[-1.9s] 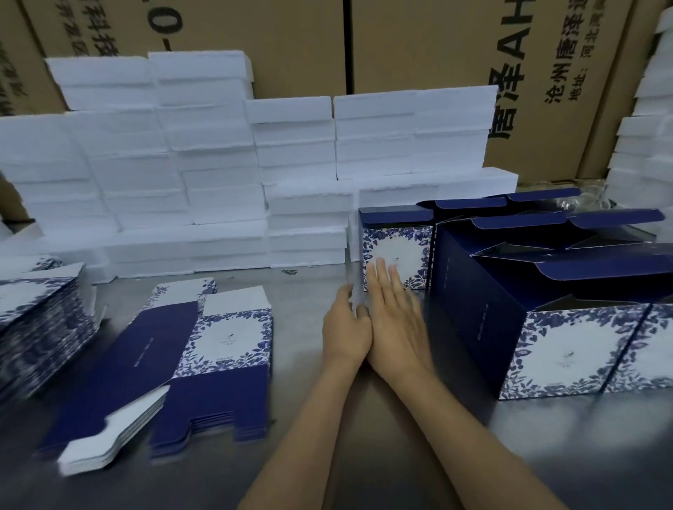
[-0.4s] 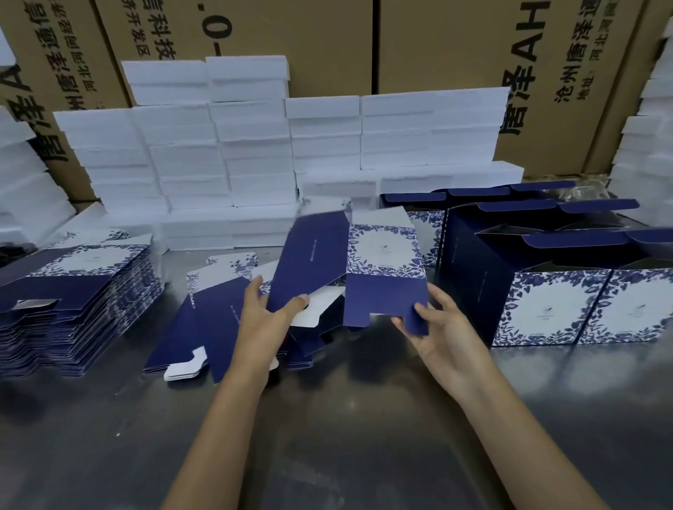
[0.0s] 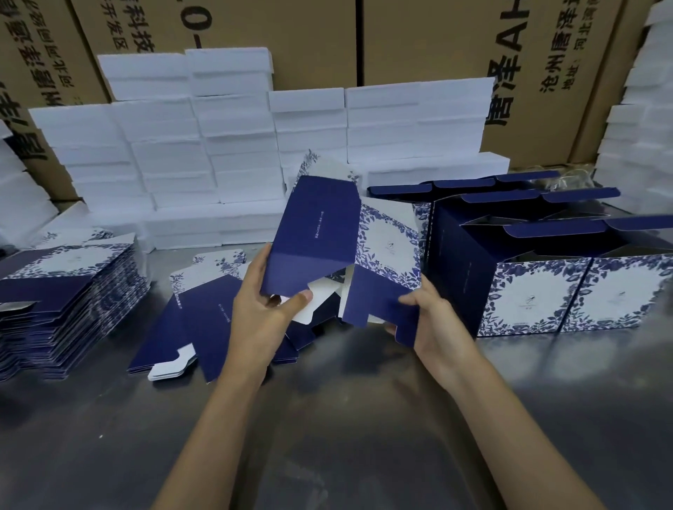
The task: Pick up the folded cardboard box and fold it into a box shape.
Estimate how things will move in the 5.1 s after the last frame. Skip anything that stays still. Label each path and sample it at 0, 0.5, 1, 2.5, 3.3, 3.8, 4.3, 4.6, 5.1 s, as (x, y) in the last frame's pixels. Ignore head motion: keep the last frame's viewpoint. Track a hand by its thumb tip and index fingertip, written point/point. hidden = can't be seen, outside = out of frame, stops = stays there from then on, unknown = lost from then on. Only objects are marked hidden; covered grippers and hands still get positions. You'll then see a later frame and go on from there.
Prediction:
navy floral cardboard box: (347, 252) (378, 270) (369, 294) (368, 278) (358, 293) (353, 293) stops
left hand: (311, 294)/(278, 242) (332, 323)/(354, 276) (307, 301)/(315, 287) (326, 303)/(298, 255) (358, 297)/(349, 268) (343, 312)/(335, 275) (337, 306)/(333, 272) (338, 308)/(334, 271) (334, 304)/(333, 271)
right hand: (398, 302)/(391, 267) (416, 279)/(371, 280) (418, 307)/(409, 298) (428, 279)/(416, 278) (367, 312)/(380, 265) (381, 349)/(405, 349) (378, 334)/(404, 344) (374, 324)/(408, 334) (386, 308)/(409, 326)

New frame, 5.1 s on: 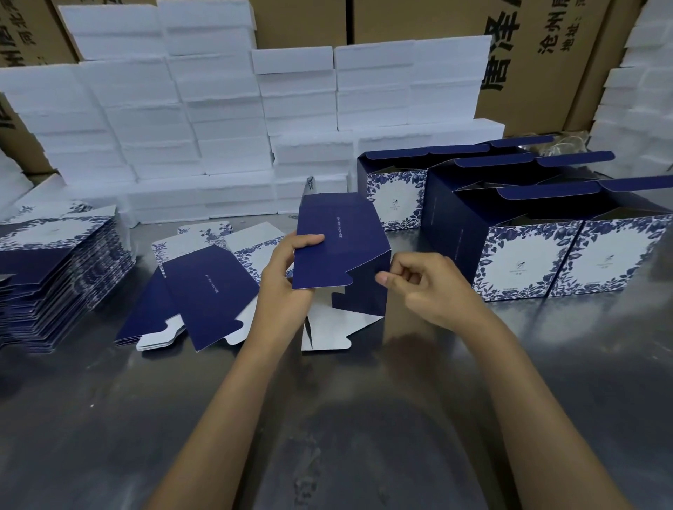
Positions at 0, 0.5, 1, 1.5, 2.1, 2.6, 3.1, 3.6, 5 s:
navy floral cardboard box: (342, 263) (346, 262) (346, 261) (348, 261) (331, 233) (336, 242) (343, 253) (346, 258) (357, 259)
left hand: (324, 271)/(323, 238) (348, 313)/(334, 237) (341, 260)/(341, 247) (335, 262)/(337, 246) (280, 238)/(283, 221) (357, 295)/(354, 296) (296, 244)/(309, 251) (331, 262)/(336, 239) (375, 324)/(361, 281)
right hand: (377, 276)/(400, 292) (359, 266)/(360, 233) (350, 264)/(351, 245) (358, 259)/(355, 244) (394, 242)/(393, 227) (363, 247)/(372, 205) (361, 267)/(368, 222) (357, 265)/(361, 232) (375, 258)/(365, 234)

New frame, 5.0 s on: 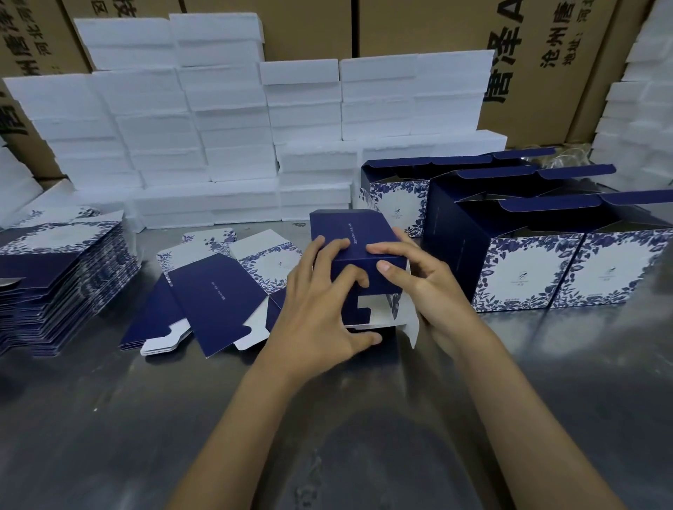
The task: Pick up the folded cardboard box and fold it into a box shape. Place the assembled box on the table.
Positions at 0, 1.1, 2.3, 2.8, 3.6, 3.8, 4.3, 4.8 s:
navy floral cardboard box: (360, 268) (359, 268) (375, 295) (373, 291) (381, 292) (384, 293) stops
left hand: (377, 333)/(364, 290) (348, 309)/(315, 245) (331, 242)/(343, 243) (353, 265)/(337, 229) (335, 252)/(321, 270) (340, 236)/(321, 265) (339, 246)/(340, 238) (349, 253)/(343, 233)
right hand: (377, 267)/(368, 244) (367, 280)/(378, 263) (417, 223)/(404, 218) (423, 219)/(403, 217) (396, 274)/(407, 233) (400, 275)/(407, 235) (438, 236)/(407, 250) (416, 261)/(464, 269)

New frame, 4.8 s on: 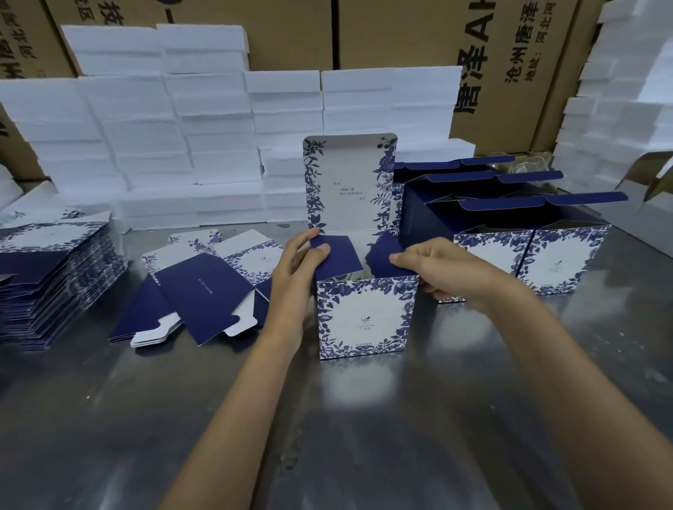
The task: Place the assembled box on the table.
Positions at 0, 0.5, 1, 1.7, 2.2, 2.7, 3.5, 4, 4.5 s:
navy floral cardboard box: (363, 286) (363, 290) (363, 291) (367, 302) (368, 303) (366, 304) (369, 309) (369, 305) (386, 285)
left hand: (328, 248)/(323, 230) (328, 256)/(326, 233) (327, 250)/(302, 216) (332, 243)/(340, 241) (332, 229)/(340, 245) (330, 234)/(327, 239) (367, 304)/(357, 283) (350, 293)/(352, 281) (361, 284)/(377, 255)
right hand: (388, 255)/(428, 261) (383, 234)/(416, 252) (378, 236)/(379, 224) (374, 230)/(362, 246) (365, 233)/(367, 243) (350, 228)/(359, 240) (367, 305)/(365, 285) (377, 293)/(371, 271) (419, 288)/(407, 259)

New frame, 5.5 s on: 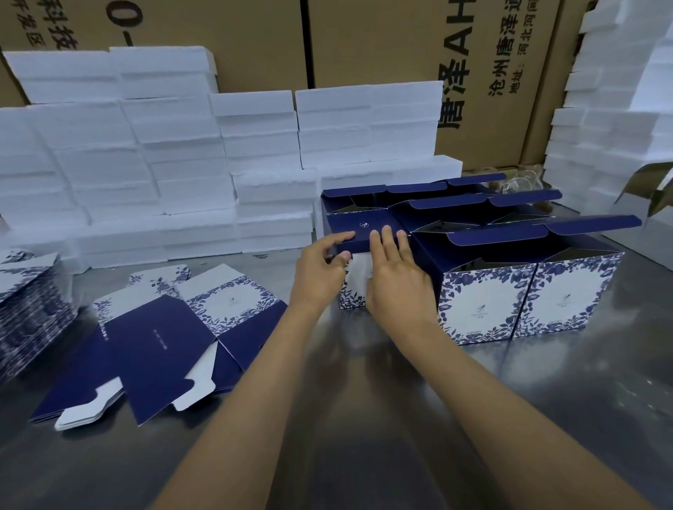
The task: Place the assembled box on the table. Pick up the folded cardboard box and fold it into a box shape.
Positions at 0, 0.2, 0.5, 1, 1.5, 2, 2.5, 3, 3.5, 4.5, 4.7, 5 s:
navy floral cardboard box: (195, 327) (195, 327) (195, 327) (206, 325) (204, 321) (223, 293) (271, 288) (288, 289) (284, 332) (285, 310) (290, 310) (294, 310)
left hand: (345, 252)/(354, 232) (344, 252)/(355, 233) (345, 281)/(326, 216) (221, 331)/(192, 302) (195, 323)/(131, 302) (147, 275)/(176, 271) (252, 316)/(182, 261) (215, 311)/(216, 296) (188, 296)/(204, 299) (268, 322)/(264, 281) (269, 317)/(269, 291) (269, 330)/(267, 296)
right hand: (378, 276)/(377, 229) (376, 275)/(377, 227) (361, 302)/(363, 237) (295, 356)/(310, 324) (255, 314)/(278, 300) (290, 302)/(277, 314) (312, 318)/(300, 316) (339, 314)/(329, 301) (335, 303)/(319, 296) (312, 344)/(306, 279) (293, 338)/(314, 289) (297, 341)/(324, 316)

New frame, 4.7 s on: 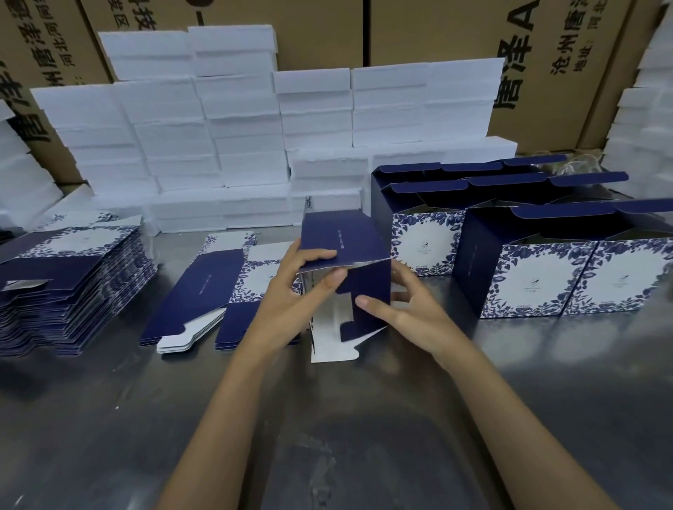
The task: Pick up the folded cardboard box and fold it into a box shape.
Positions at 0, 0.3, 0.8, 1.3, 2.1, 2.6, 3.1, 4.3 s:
navy floral cardboard box: (346, 276) (348, 277) (343, 277) (341, 276) (351, 276) (353, 277) (354, 278) (334, 261)
left hand: (345, 272)/(341, 251) (337, 286)/(337, 257) (328, 287)/(337, 259) (331, 284)/(334, 257) (355, 306)/(347, 255) (349, 275)/(349, 261) (344, 273)/(347, 259) (336, 291)/(298, 272)
right hand: (356, 296)/(374, 255) (359, 299)/(380, 281) (369, 311)/(397, 323) (373, 295)/(401, 310) (349, 283)/(354, 251) (356, 277)/(358, 257) (361, 271)/(357, 259) (368, 278)/(369, 248)

